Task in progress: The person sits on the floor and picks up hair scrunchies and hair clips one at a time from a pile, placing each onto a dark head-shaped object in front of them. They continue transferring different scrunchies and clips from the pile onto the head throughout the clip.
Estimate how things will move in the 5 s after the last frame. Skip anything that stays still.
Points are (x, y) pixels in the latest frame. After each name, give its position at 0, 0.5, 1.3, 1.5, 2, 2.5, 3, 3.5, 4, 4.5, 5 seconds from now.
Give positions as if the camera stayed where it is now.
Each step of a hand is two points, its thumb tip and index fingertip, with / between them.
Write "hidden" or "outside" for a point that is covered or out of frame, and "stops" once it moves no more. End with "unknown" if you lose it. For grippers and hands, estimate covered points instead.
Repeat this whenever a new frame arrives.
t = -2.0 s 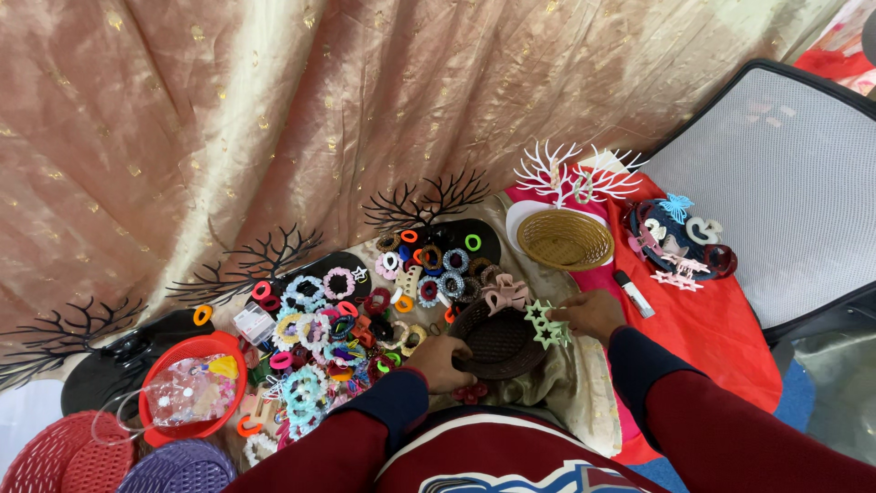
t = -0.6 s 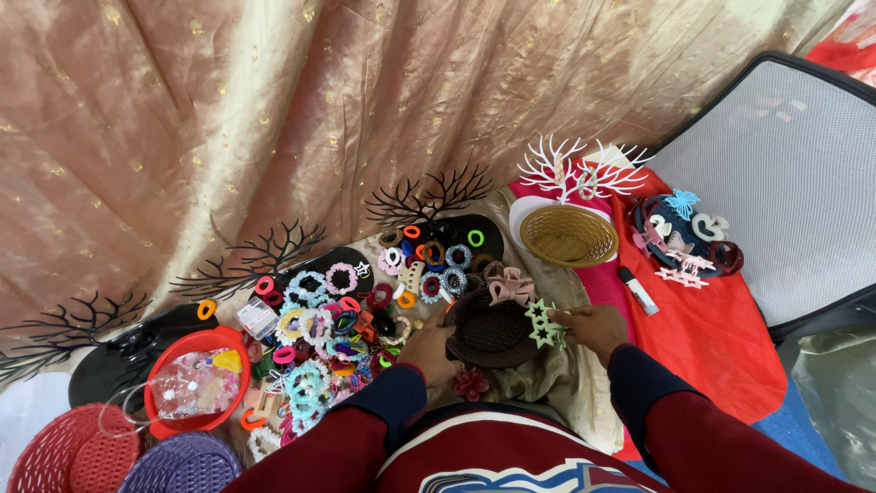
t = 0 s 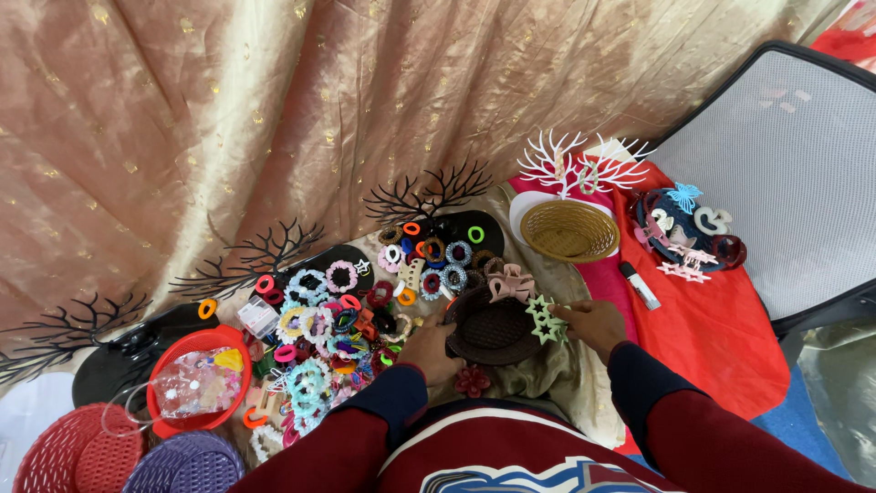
mint green star claw clip: (545, 319) (553, 301) stops
dark maroon claw clip: hidden hidden hidden hidden hidden hidden hidden (423, 301) (471, 326) (472, 326) (464, 309)
left hand: (463, 365)/(451, 325) (476, 381)/(474, 354) (449, 379)/(445, 361) (437, 357)/(434, 346) (365, 342)/(311, 320) (357, 346)/(348, 334) (325, 337)/(308, 323) (429, 304)/(427, 295) (476, 349)/(466, 320) (474, 333)/(467, 323) (467, 309)/(456, 303)
right hand: (552, 309)/(560, 315) (563, 317)/(588, 299) (544, 347)/(569, 338) (541, 346)/(564, 336) (528, 347)/(549, 323) (530, 347)/(548, 323) (535, 352)/(552, 328) (505, 336)/(512, 313) (483, 348)/(482, 325) (495, 353)/(501, 330) (493, 376)/(498, 354)

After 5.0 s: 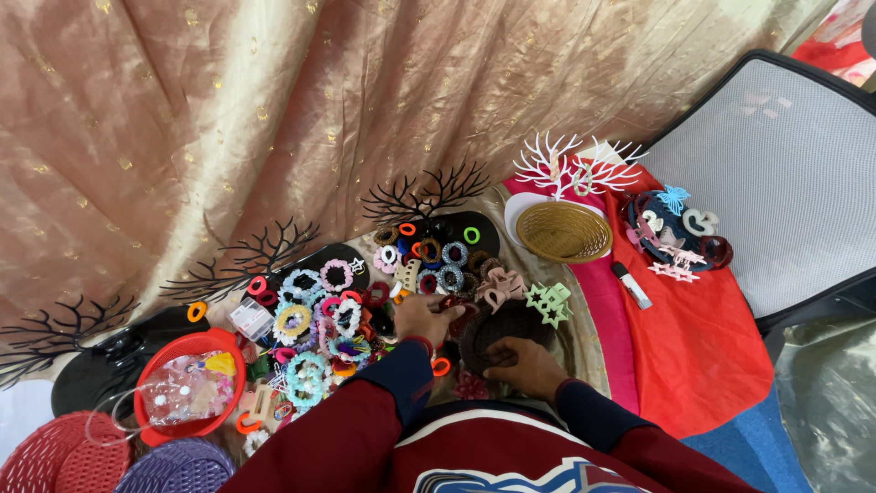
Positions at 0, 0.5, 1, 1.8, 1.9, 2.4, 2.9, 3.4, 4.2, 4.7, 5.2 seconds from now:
dark brown woven basket: (504, 334) (506, 338) (510, 338) (519, 332) (515, 331) (523, 324) (520, 333) (518, 334) (523, 317) (521, 327) (522, 326)
dark maroon claw clip: (457, 310) (467, 311) (475, 310) stops
cream comb-shaped claw clip: (407, 277) (407, 277) (407, 277) (407, 277) (407, 277) (423, 267) (428, 264) (461, 330) (509, 339) (472, 353) (479, 350)
left hand: (460, 309)/(449, 303) (472, 308)/(457, 303) (479, 311)/(461, 305) (449, 317)/(443, 306) (440, 306)/(430, 293) (441, 284)/(423, 275) (436, 267)/(420, 263) (444, 330)/(437, 324) (506, 337)/(501, 340) (476, 350)/(461, 363) (469, 351)/(460, 364)
right hand: (488, 375)/(491, 354) (488, 381)/(492, 361) (492, 380)/(493, 363) (507, 369)/(504, 352) (511, 364)/(509, 350) (533, 346)/(527, 336) (536, 337)/(527, 326) (528, 337)/(519, 325) (520, 345)/(507, 339) (527, 346)/(517, 339) (529, 345)/(518, 338)

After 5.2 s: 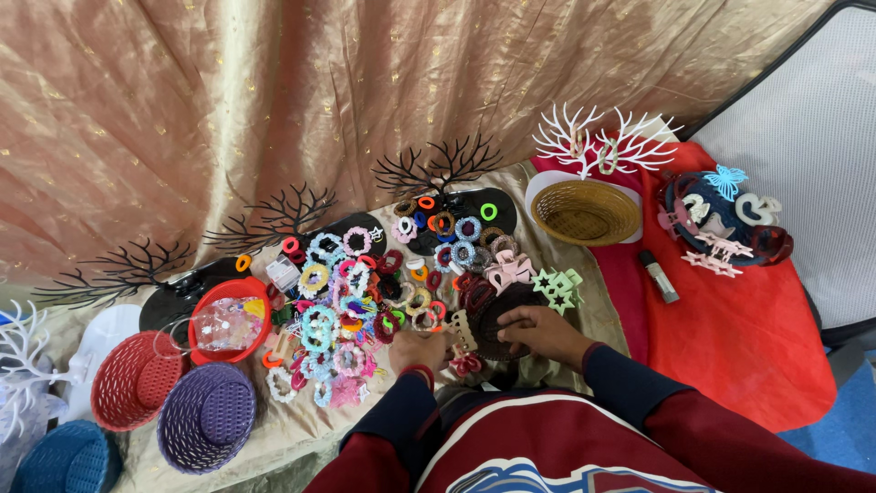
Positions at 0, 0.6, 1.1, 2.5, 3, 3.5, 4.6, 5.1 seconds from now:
pink flower claw clip: (465, 364) (465, 364) (465, 364) (465, 364) (465, 364) (463, 350) (411, 323) (458, 295)
left hand: (448, 332)/(440, 343) (460, 324)/(456, 334) (462, 329)/(446, 347) (468, 326)/(458, 337) (472, 326)/(458, 333) (476, 358)/(449, 329) (414, 337)/(405, 332) (456, 307)/(455, 300)

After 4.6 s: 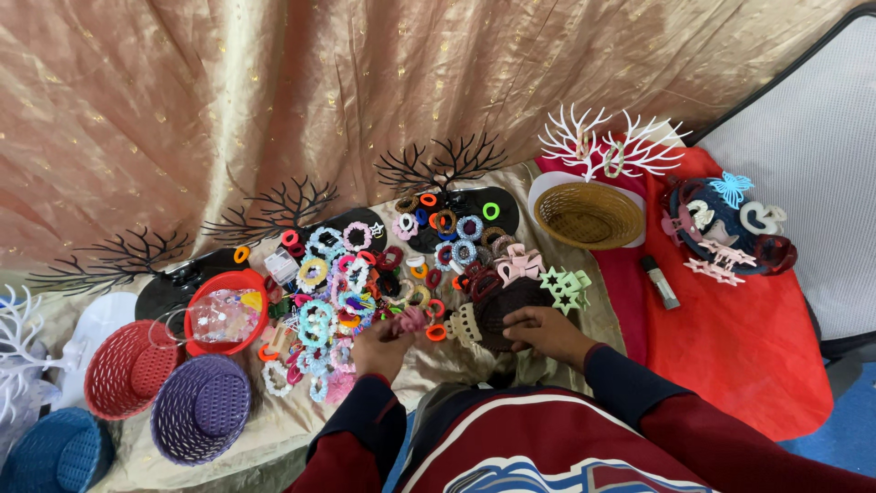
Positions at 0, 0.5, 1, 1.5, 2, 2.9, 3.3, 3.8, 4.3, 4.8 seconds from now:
pink flower claw clip: (411, 320) (460, 295) (492, 312) (492, 314) (487, 322) (505, 348) (499, 342) (490, 341) stops
left hand: (414, 335)/(405, 329) (457, 306)/(457, 300) (488, 329)/(486, 299) (484, 310)/(487, 312) (480, 314)/(483, 327) (465, 327)/(455, 342) (468, 325)/(472, 351) (479, 335)/(482, 346) (463, 319)/(452, 328) (469, 317)/(451, 325)
right hand: (509, 333)/(507, 325) (500, 321)/(495, 313) (504, 326)/(496, 304) (500, 324)/(495, 320) (493, 336)/(490, 350) (514, 351)/(507, 363) (506, 342)/(501, 355) (498, 339)/(489, 359) (505, 336)/(502, 366) (503, 335)/(496, 358)

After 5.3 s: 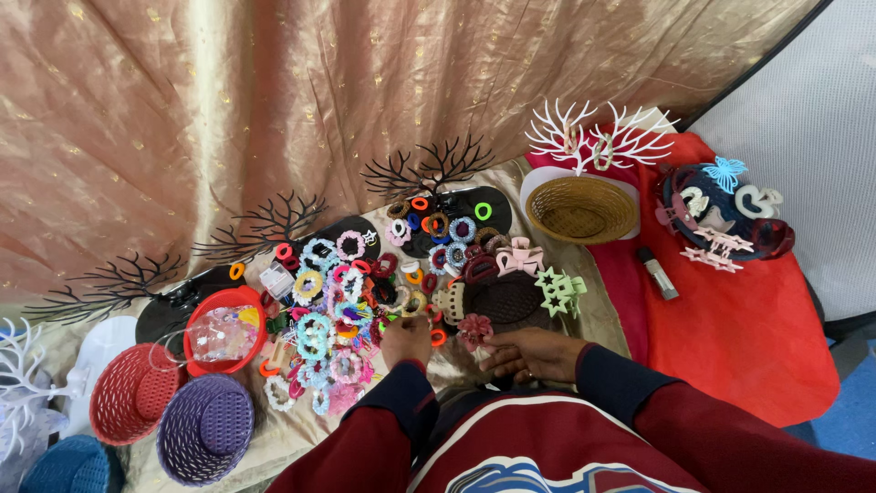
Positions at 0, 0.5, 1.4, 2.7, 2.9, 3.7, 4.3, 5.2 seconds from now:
dark brown woven basket: (504, 300) (504, 300) (497, 304) (491, 304) (491, 306) (484, 315) (484, 315) (494, 308)
orange square claw clip: hidden hidden (354, 280) (510, 309) (513, 314) (438, 271) (463, 248) (523, 322)
left hand: (423, 314)/(414, 323) (383, 298)/(367, 304) (368, 272)/(361, 279) (467, 319)/(455, 300) (461, 318)/(450, 308) (424, 279)/(428, 277) (415, 286)/(417, 282) (457, 314)/(429, 314)
right hand: (491, 336)/(484, 353) (487, 346)/(494, 371) (500, 321)/(506, 339) (523, 306)/(513, 332) (527, 312)/(517, 334) (448, 281)/(441, 294) (474, 257)/(470, 265) (537, 325)/(535, 335)

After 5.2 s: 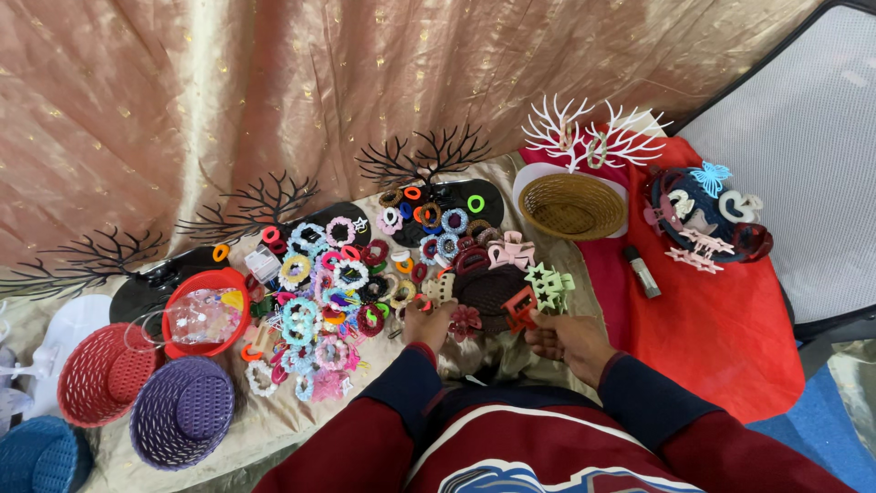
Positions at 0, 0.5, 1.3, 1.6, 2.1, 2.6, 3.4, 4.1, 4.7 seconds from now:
orange square claw clip: (520, 310) (517, 324) (509, 319) stops
left hand: (454, 301)/(424, 301) (464, 313)/(454, 318) (457, 308)/(441, 314) (454, 305)/(443, 317) (453, 309)/(445, 314) (459, 311)/(433, 314) (277, 338)/(256, 349) (276, 341)/(266, 345) (272, 362)/(257, 372)
right hand: (534, 312)/(531, 323) (528, 325)/(528, 332) (526, 314)/(528, 327) (534, 308)/(531, 315) (527, 313)/(524, 321) (526, 314)/(523, 322) (520, 331)/(535, 346) (516, 336)/(523, 349) (514, 336)/(520, 351)

